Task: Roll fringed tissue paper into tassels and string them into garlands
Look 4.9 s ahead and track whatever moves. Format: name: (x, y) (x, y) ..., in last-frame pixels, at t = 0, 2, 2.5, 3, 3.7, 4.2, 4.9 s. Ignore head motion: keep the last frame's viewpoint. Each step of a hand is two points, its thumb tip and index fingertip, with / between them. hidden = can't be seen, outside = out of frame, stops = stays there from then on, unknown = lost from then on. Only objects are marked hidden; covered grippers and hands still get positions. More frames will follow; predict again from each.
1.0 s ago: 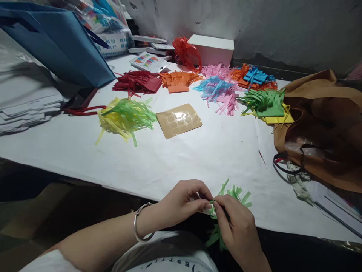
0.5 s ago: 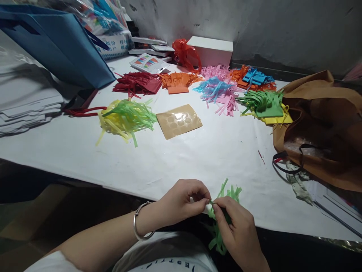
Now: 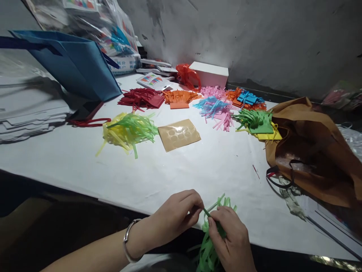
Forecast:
green tissue paper tassel: (212, 236) (141, 122) stops
folded stack of pink fringed tissue: (221, 116) (228, 71) (253, 181) (234, 218) (228, 201) (229, 198) (237, 204)
left hand: (199, 209)/(201, 215) (219, 44)/(220, 49) (231, 158)/(227, 158) (215, 184)/(210, 193) (218, 207)/(223, 196) (215, 199)/(220, 197) (210, 184)/(207, 194)

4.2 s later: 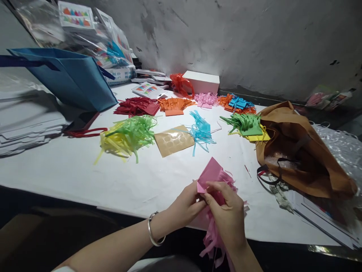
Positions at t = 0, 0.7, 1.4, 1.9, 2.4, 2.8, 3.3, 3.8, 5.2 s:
folded stack of pink fringed tissue: (217, 193) (214, 197) (215, 197) (216, 197) (217, 196) (216, 195) (218, 201) (216, 205) (215, 207)
crumpled pale rag: (281, 197) (281, 197) (279, 191) (278, 193) (274, 189) (280, 192) stops
left hand: (209, 198)/(214, 197) (204, 185)/(202, 194) unknown
right hand: (206, 193)/(205, 186) (231, 191)/(225, 187) (271, 178)/(274, 180) (274, 179)/(278, 180) (279, 178)/(276, 178) (272, 192)/(269, 181) (213, 200)/(214, 195) (224, 200)/(216, 199) (226, 199)/(215, 187)

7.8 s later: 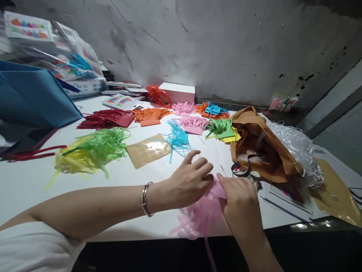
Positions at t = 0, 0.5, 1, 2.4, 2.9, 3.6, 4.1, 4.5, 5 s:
pink fringed tissue sheet: (205, 208) (207, 204) (204, 204) (185, 197) (185, 195) (187, 190) (183, 199) (184, 198) (181, 198)
left hand: (209, 184)/(204, 184) (210, 183)/(206, 190) (209, 221)/(232, 230) (171, 213)/(177, 215) (172, 193)/(171, 200) (180, 192)/(182, 183) (169, 200)/(169, 204) (172, 196)/(169, 199) (175, 198)/(175, 201)
right hand: (229, 185)/(220, 174) (229, 192)/(221, 184) (231, 184)/(216, 177) (197, 211)/(191, 210) (196, 193)/(195, 201) (192, 199)/(187, 202) (196, 200)/(192, 203) (197, 188)/(198, 191) (183, 199)/(181, 202)

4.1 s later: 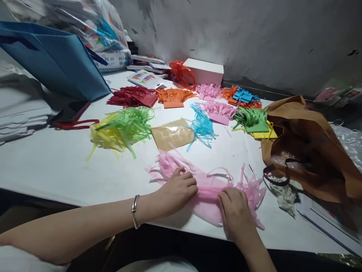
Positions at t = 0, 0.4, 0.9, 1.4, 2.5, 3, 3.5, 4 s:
pink fringed tissue sheet: (208, 193) (208, 192) (206, 193) (207, 195) (209, 199) (210, 197) (235, 189) (306, 250)
pink fringed tissue sheet: (208, 211) (208, 211) (208, 211) (208, 211) (208, 211) (208, 211) (213, 194) (216, 184)
left hand: (193, 191)/(193, 195) (196, 187)/(192, 190) (200, 191)/(199, 194) (193, 189)/(192, 194) (199, 194)/(199, 197) (207, 196)/(203, 200) unknown
right hand: (222, 198)/(217, 200) (222, 185)/(223, 188) (210, 195)/(206, 196) (221, 194)/(220, 198) (219, 201)/(215, 204) (216, 201)/(211, 201) (241, 187)/(239, 185) outside/(303, 260)

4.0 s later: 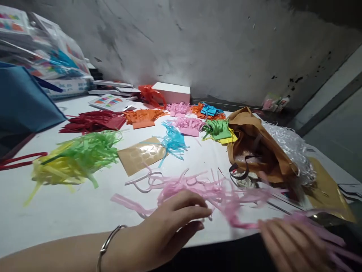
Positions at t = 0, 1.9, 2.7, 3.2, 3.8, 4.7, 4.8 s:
pink fringed tissue sheet: (249, 224) hidden (208, 233) (201, 244) (196, 244) (194, 249) (194, 249)
left hand: (197, 223)/(215, 218) (242, 156)/(244, 158) (208, 230)/(204, 226) (195, 239)/(197, 241) (184, 233)/(194, 229) (177, 243)/(190, 239) (172, 247)/(184, 246)

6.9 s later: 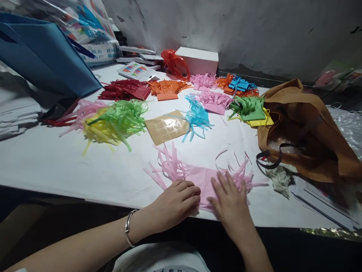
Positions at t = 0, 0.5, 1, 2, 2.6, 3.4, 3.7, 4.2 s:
pink fringed tissue sheet: (203, 182) (206, 187) (206, 188) (200, 181) (200, 183) (196, 184) (192, 183) (196, 190)
left hand: (196, 203)/(202, 201) (194, 203)/(200, 202) (193, 201)/(200, 200) (187, 175)/(185, 180) (192, 186)/(196, 181) (186, 178)/(180, 185) (188, 182)/(186, 179) (187, 188)/(188, 193)
right hand: (212, 194)/(213, 179) (214, 211)/(218, 193) (275, 210)/(286, 199) (212, 175)/(215, 181) (205, 192)/(200, 191) (212, 181)/(214, 183) (203, 188)/(197, 190) (213, 193)/(210, 196)

